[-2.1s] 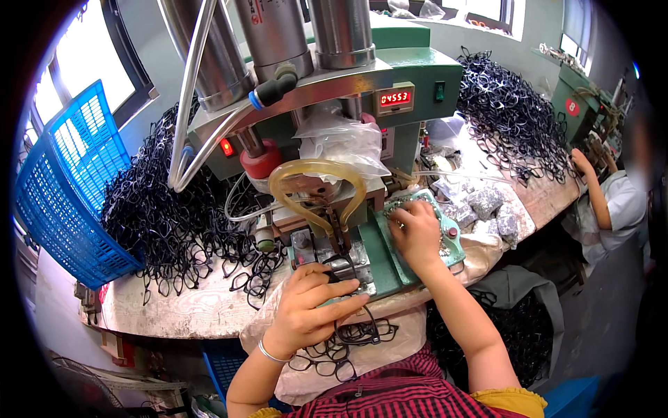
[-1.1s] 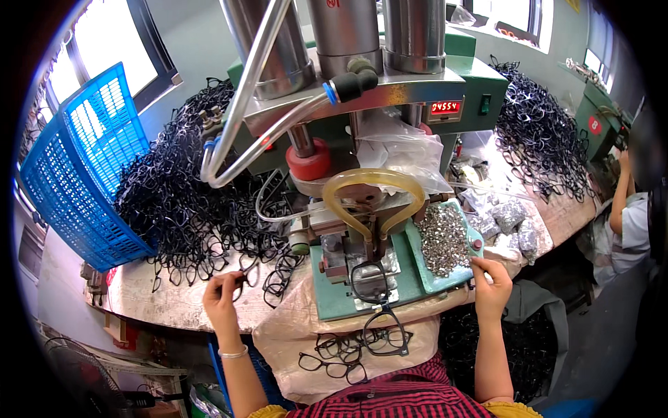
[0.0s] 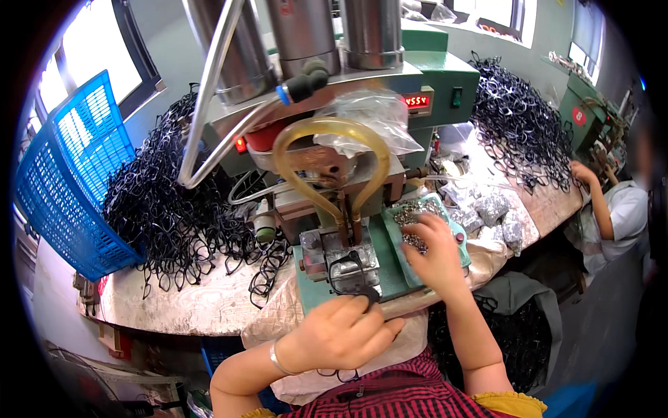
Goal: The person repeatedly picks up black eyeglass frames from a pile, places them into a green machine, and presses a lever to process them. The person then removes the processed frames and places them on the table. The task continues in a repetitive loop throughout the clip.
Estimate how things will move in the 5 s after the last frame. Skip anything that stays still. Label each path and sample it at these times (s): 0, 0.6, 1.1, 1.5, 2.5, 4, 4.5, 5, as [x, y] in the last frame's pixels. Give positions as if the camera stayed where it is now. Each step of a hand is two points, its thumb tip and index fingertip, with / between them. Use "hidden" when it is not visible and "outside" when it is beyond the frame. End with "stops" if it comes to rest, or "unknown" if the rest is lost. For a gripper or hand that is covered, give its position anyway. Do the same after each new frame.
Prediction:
black eyeglass frame: [353, 293] [364, 301] [364, 301] [364, 301] hidden hidden hidden hidden
black eyeglass frame: hidden hidden hidden [230, 247] [357, 301] [356, 302] [356, 302] hidden
black eyeglass frame: hidden hidden hidden hidden hidden [229, 251] [315, 309] [379, 297]
left hand: [388, 323]/[371, 328] [308, 353]/[297, 347] [243, 258]/[241, 252] [228, 240]/[234, 238] [362, 286]/[374, 297] [234, 253]/[232, 257] [319, 305]/[319, 300] [358, 311]/[373, 297]
right hand: [404, 249]/[406, 235] [443, 227]/[443, 221] [429, 228]/[430, 223] [416, 247]/[416, 240] [414, 241]/[417, 229] [405, 253]/[406, 243] [358, 248]/[372, 215] [429, 241]/[432, 231]

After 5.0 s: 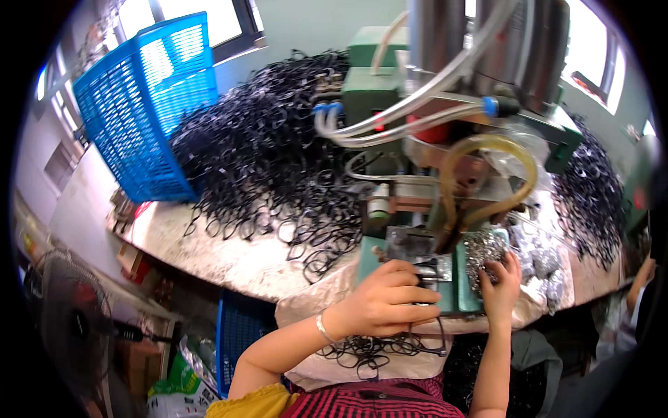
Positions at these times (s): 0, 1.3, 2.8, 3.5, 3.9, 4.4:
black eyeglass frame: [427, 310] [413, 313] hidden hidden hidden hidden
black eyeglass frame: hidden [312, 271] [428, 314] stops
black eyeglass frame: hidden hidden hidden [301, 229] [317, 237] [324, 269]
left hand: [417, 316]/[436, 308] [300, 245]/[307, 250] [413, 319]/[423, 329] [304, 229]/[300, 233] [315, 239]/[320, 237] [333, 269]/[339, 264]
right hand: [486, 273]/[491, 265] [497, 297]/[499, 291] [493, 271]/[493, 266] [505, 293]/[507, 287] [464, 270]/[468, 261] [438, 259]/[456, 230]

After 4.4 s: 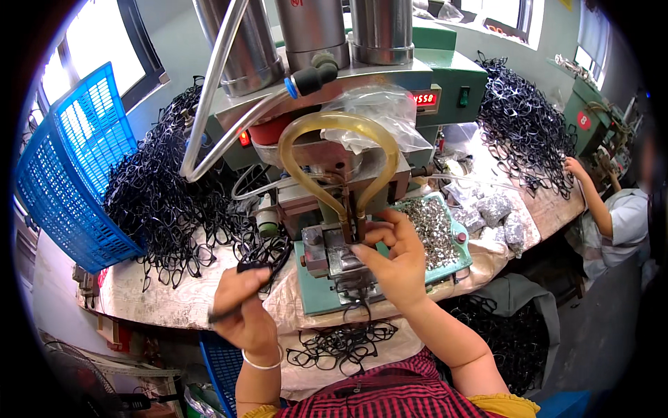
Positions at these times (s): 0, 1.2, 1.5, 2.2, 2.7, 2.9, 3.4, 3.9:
black eyeglass frame: [242, 293] [360, 301] [360, 301] [360, 301] hidden hidden hidden hidden
black eyeglass frame: hidden hidden [252, 269] [215, 263] [337, 295] [356, 300] [361, 302] [361, 302]
left hand: [251, 290]/[254, 283] [225, 253]/[220, 252] [258, 270]/[245, 268] [225, 262]/[225, 266] [350, 322]/[357, 311] [359, 314]/[368, 302] [259, 321]/[250, 314] [223, 260]/[225, 256]
right hand: [360, 247]/[373, 211] [428, 217]/[427, 209] [452, 242]/[453, 237] [366, 249]/[379, 220] [390, 252]/[393, 227] [425, 242]/[428, 235] [453, 230]/[451, 229] [428, 234]/[430, 229]

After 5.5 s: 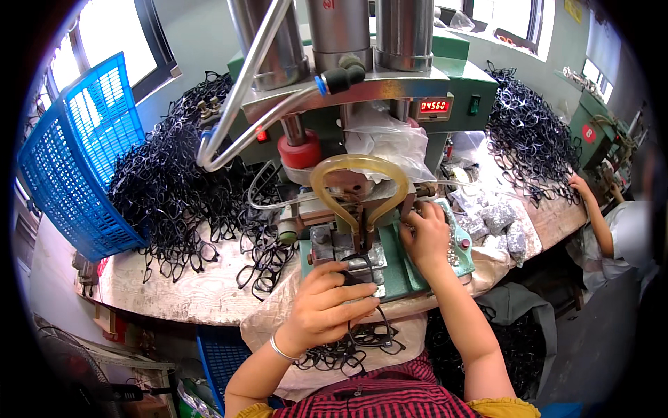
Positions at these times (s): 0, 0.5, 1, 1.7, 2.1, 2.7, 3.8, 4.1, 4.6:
black eyeglass frame: hidden hidden [191, 265] [237, 249] [362, 301] [365, 304] [365, 304] [365, 304] hidden
black eyeglass frame: hidden hidden hidden hidden hidden hidden [253, 253] [245, 268] [224, 254]
left hand: [362, 312]/[373, 302] [235, 267]/[229, 269] [185, 254]/[191, 255] [222, 247]/[231, 237] [367, 317]/[375, 305] [303, 327]/[302, 319] [246, 249]/[244, 248] [250, 272]/[240, 247] [218, 246]/[220, 245]
right hand: [408, 228]/[411, 223] [444, 232]/[445, 228] [476, 261]/[477, 255] [369, 251]/[380, 225] [419, 248]/[419, 236] [450, 236]/[452, 230] [393, 238]/[394, 231] [390, 243]/[392, 234] [362, 249]/[376, 225]

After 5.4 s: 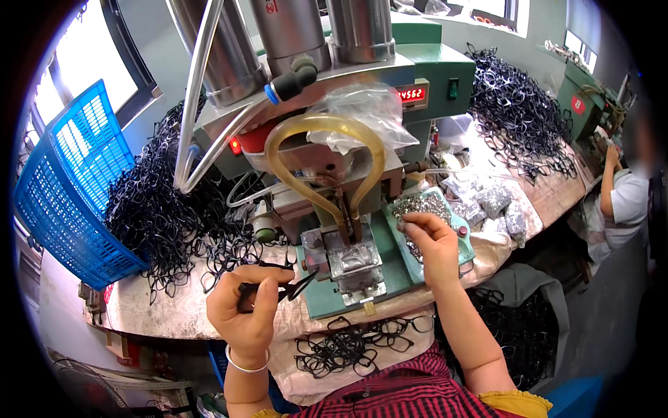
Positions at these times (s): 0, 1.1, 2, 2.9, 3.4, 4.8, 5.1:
black eyeglass frame: [273, 289] [344, 311] [363, 305] [363, 305] [363, 305] hidden hidden
black eyeglass frame: hidden hidden hidden [219, 248] [207, 261] [364, 302] [364, 302]
left hand: [273, 277]/[266, 288] [351, 317]/[323, 333] outside [221, 245]/[216, 231] [192, 248]/[196, 252] [246, 287]/[248, 281] [201, 278]/[207, 282]
right hand: [406, 230]/[404, 220] [375, 255]/[370, 221] [427, 220]/[429, 216] [392, 245]/[393, 232] [358, 247]/[365, 217] [438, 229]/[439, 225] [449, 262]/[448, 254]

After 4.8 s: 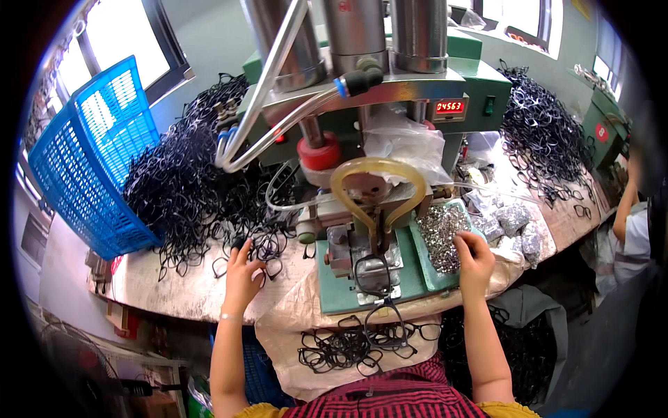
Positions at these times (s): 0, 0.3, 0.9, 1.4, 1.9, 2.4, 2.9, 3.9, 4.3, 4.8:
black eyeglass frame: [232, 261] [226, 271] [271, 257] [380, 300] [378, 300] hidden hidden hidden hidden hidden
black eyeglass frame: hidden hidden hidden hidden [274, 267] [274, 267] [273, 284] [381, 299] [392, 302] [392, 302]
left hand: [260, 274]/[263, 269] [215, 260]/[220, 265] [259, 261]/[264, 252] [383, 311]/[390, 301] [384, 315]/[388, 304] [257, 273]/[257, 270] [278, 274]/[269, 278] [381, 320]/[386, 310] [222, 250]/[220, 249] [213, 240]/[217, 241]
right hand: [458, 240]/[459, 237] [465, 274]/[465, 266] [386, 251]/[398, 223] [447, 249]/[452, 240] [453, 262]/[454, 260] [457, 246]/[459, 240] [455, 255]/[457, 250] [437, 228]/[435, 219] [452, 231]/[452, 226] [482, 274]/[484, 268]

